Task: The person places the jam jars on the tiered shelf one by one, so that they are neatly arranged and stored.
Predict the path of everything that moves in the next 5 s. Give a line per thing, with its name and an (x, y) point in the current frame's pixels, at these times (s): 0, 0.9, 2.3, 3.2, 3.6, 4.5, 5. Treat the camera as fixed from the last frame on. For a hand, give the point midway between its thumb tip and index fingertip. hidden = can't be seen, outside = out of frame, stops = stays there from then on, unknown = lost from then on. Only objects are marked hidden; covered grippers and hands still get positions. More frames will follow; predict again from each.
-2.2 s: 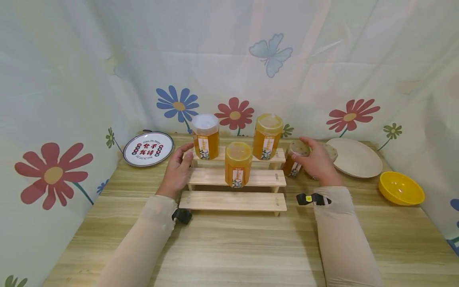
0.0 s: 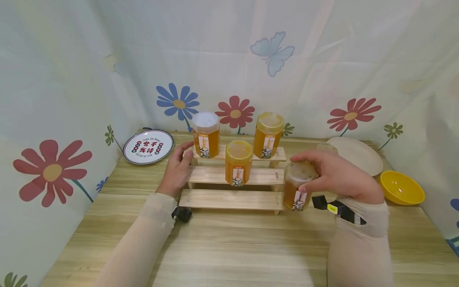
dark amber jam jar: (298, 186) (270, 191) (252, 193) (244, 195) (238, 197) (225, 196) (217, 194)
right hand: (287, 173) (262, 180) (251, 183) (242, 185) (236, 186) (224, 185) (216, 182)

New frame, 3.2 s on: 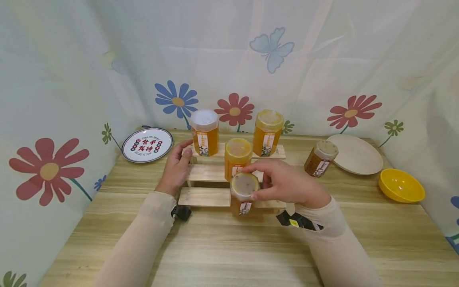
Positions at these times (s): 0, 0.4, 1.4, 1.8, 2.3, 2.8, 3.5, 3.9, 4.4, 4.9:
dark amber jam jar: (243, 194) (237, 195) (224, 195) (216, 192) (209, 188) (205, 187) stops
right hand: (242, 184) (235, 185) (223, 184) (215, 181) (208, 175) (204, 173) (209, 176) (251, 163) (306, 137) (318, 142)

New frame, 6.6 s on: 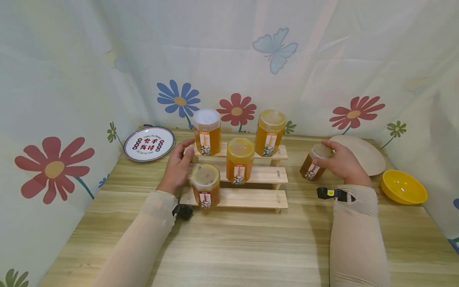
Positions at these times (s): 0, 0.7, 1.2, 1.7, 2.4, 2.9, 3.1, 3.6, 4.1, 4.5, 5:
dark amber jam jar: (315, 163) (313, 170) (311, 178) (307, 184) (284, 190) (278, 188) (277, 188) (273, 189) (269, 188) stops
right hand: (311, 150) (306, 157) (301, 164) (297, 171) (276, 178) (276, 177) (276, 177) (272, 177) (267, 177) stops

